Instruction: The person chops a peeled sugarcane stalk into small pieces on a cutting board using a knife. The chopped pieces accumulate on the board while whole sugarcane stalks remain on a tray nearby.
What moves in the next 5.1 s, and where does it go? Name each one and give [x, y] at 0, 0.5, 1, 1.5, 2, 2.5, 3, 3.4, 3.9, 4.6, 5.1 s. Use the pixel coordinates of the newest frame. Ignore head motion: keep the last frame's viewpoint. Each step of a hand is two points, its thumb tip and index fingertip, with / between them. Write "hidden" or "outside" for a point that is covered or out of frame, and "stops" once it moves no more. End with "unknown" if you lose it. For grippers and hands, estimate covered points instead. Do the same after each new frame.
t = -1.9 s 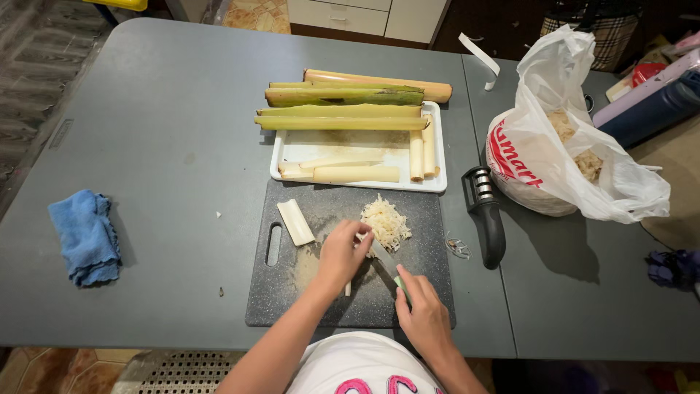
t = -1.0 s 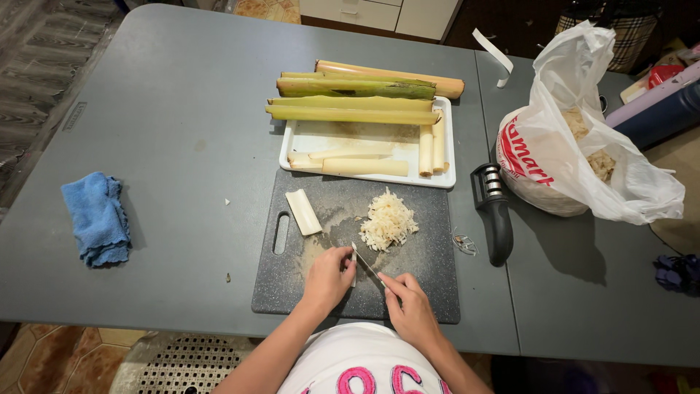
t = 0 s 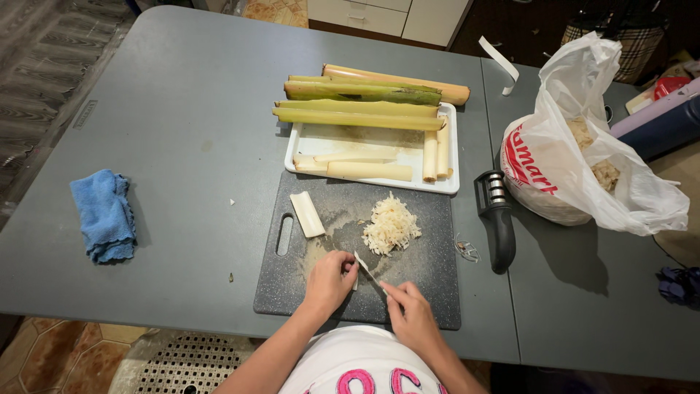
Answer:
small knife with green handle: [375, 280] [382, 271] [380, 273] [377, 277] [376, 271] [375, 272] [379, 269] [393, 271] [384, 276] [373, 267] [373, 267]
thin pale stalk strip: [355, 275] [355, 265] [356, 263] [356, 258] [355, 258] [355, 260] [353, 265] [355, 266] [357, 268] [355, 256] [355, 255]
left hand: [355, 266]/[351, 261] [375, 265]/[356, 253] [359, 274]/[349, 261] [357, 266]/[352, 257] [355, 265]/[352, 255] [355, 264]/[351, 260] [362, 264]/[348, 262] [384, 236]/[376, 235] [354, 280]/[356, 263] [354, 268]/[355, 255] [354, 268]/[354, 257]
right hand: [390, 297]/[382, 282] [393, 290]/[390, 270] [393, 287]/[387, 272] [389, 291]/[383, 277] [389, 287]/[382, 272] [388, 288]/[381, 273] [389, 287]/[385, 269] [400, 293]/[401, 270] [396, 293]/[391, 277] [384, 284]/[378, 268] [385, 284]/[379, 269]

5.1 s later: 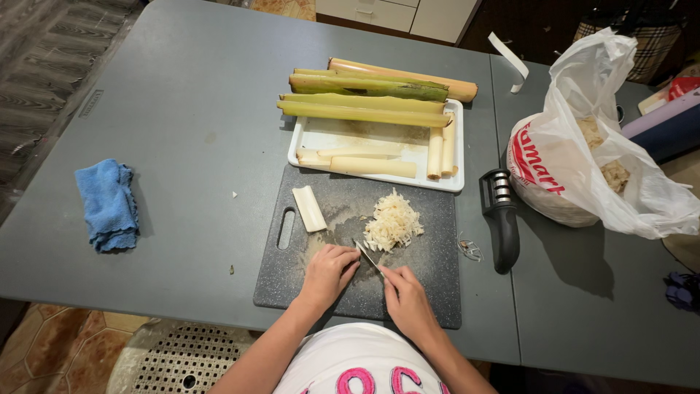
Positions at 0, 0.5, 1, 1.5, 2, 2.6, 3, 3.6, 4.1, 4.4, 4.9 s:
small knife with green handle: [375, 265] [374, 266] [376, 270] [393, 267] [386, 279] [378, 276] [378, 270] [376, 279] [378, 281] [371, 272] [404, 262]
left hand: [356, 266]/[356, 255] [356, 266]/[357, 258] [357, 266]/[357, 259] [381, 251]/[372, 242] [359, 257]/[358, 248] [356, 262]/[356, 257] [355, 263]/[355, 257] [354, 263]/[353, 260] [355, 262]/[353, 260] [354, 264]/[351, 261] [387, 252]/[379, 249]
right hand: [387, 283]/[381, 267] [387, 283]/[380, 267] [388, 287]/[382, 272] [399, 287]/[399, 265] [399, 298]/[393, 281] [393, 296]/[385, 278] [394, 289]/[385, 273] [391, 297]/[382, 280] [392, 296]/[383, 279] [385, 287]/[376, 271] [410, 280]/[410, 258]

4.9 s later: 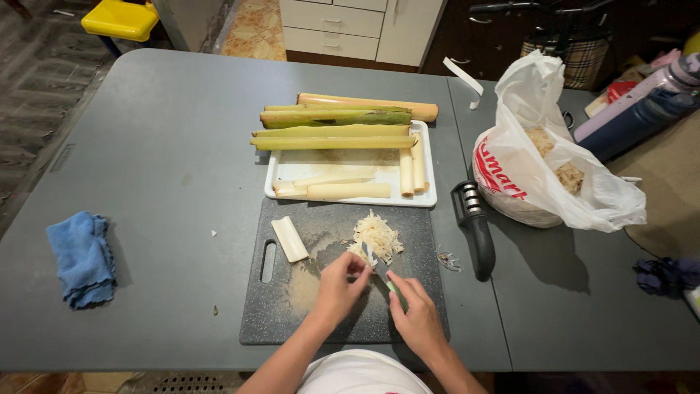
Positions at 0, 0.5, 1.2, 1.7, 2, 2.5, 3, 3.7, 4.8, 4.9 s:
small knife with green handle: [385, 278] [399, 292] [360, 288] [354, 269] [330, 264] [330, 268] [336, 278] [340, 289] [352, 296] [352, 296]
short peeled stalk section: [290, 239] [290, 239] [295, 236] [309, 245] [316, 258] [317, 262] [317, 262] [303, 250] [261, 238] [261, 238]
thin pale stalk strip: hidden hidden hidden hidden hidden hidden hidden [329, 264] [344, 260] [341, 262]
left hand: [368, 270]/[360, 267] [369, 250]/[362, 235] [289, 227]/[268, 209] [311, 246]/[305, 238] [318, 254]/[310, 243] [320, 258]/[312, 248] [320, 263]/[313, 253] [304, 249]/[297, 242] [346, 258]/[347, 251] [345, 260]/[343, 254]
right hand: [392, 295]/[390, 273] [407, 315]/[409, 293] [368, 299]/[365, 289] [363, 288]/[356, 267] [345, 287]/[335, 263] [345, 292]/[336, 268] [348, 299]/[339, 275] [355, 306]/[346, 286] [362, 308]/[352, 288] [362, 305]/[354, 288]

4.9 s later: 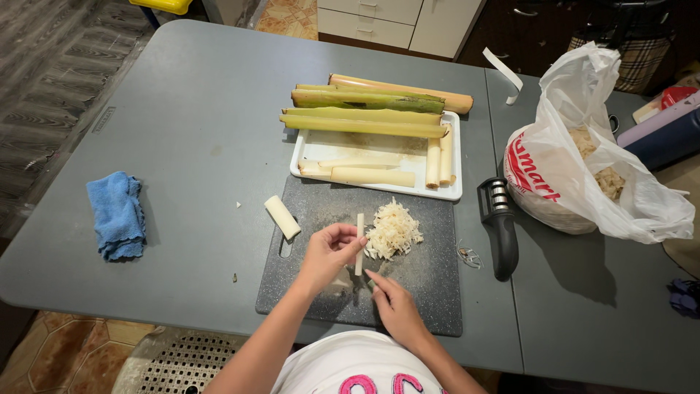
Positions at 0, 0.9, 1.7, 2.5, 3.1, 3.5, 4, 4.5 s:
small knife with green handle: [366, 279] [368, 264] [369, 258] [389, 265] [380, 279] [374, 271] [369, 262] [368, 263]
thin pale stalk strip: [360, 244] [351, 261] [350, 263] [352, 275] [352, 275] [355, 257] [354, 260] [353, 263]
left hand: [364, 242]/[362, 236] [352, 255]/[350, 241] [353, 255]/[349, 247] [375, 247]/[366, 242] [355, 250]/[348, 243] [356, 259]/[352, 250] stops
right hand: [376, 289]/[369, 271] [380, 284]/[375, 267] [379, 277]/[373, 261] [396, 289]/[395, 265] [392, 296]/[388, 279] [388, 290]/[381, 274] [378, 277]/[374, 261] [379, 280]/[373, 265]

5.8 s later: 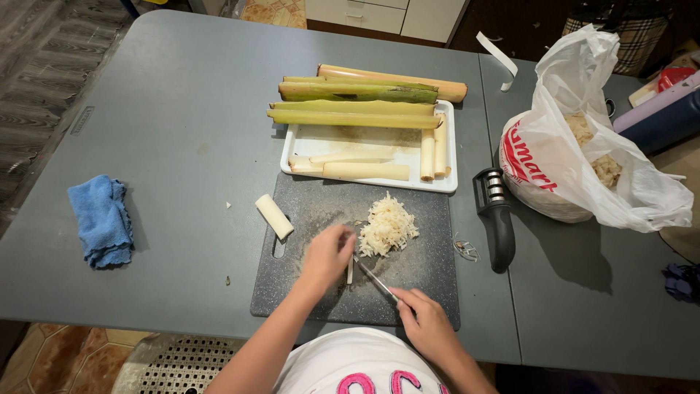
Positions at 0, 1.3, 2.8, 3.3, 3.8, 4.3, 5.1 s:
small knife with green handle: [383, 287] [369, 274] [380, 267] [385, 283] [371, 273] [364, 264] [367, 277]
thin pale stalk strip: [350, 270] [349, 257] [350, 263] [350, 271] [350, 259] [349, 255] [349, 261]
left hand: [354, 238]/[350, 234] [349, 261]/[345, 254] [364, 261]/[350, 254] [364, 234]/[360, 229] [351, 270]/[349, 259] stops
right hand: [401, 303]/[393, 289] [384, 290]/[376, 276] [389, 287]/[386, 267] [394, 301]/[392, 282] [387, 294]/[381, 277] [377, 282]/[371, 267] [384, 296]/[375, 280]

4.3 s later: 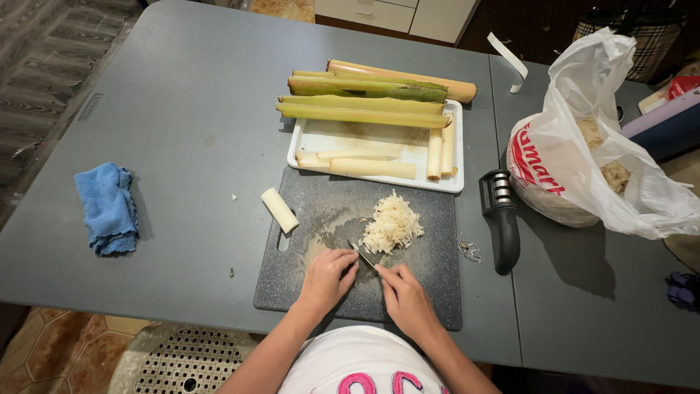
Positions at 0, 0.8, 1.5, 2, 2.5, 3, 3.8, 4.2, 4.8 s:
small knife with green handle: [371, 264] [374, 277] [372, 274] [392, 269] [394, 280] [381, 279] [378, 282] [370, 271] [369, 274]
left hand: [355, 268]/[356, 257] [354, 269]/[355, 262] [355, 270]/[355, 264] [379, 262]/[365, 246] [382, 226]/[383, 214] [349, 269]/[348, 250] [353, 263]/[351, 257] stops
right hand: [384, 282]/[378, 266] [391, 296]/[382, 280] [387, 290]/[379, 275] [400, 292]/[397, 269] [406, 305]/[403, 284] [395, 298]/[389, 280] [392, 299]/[386, 283] [384, 289]/[378, 274] [382, 290]/[376, 276]

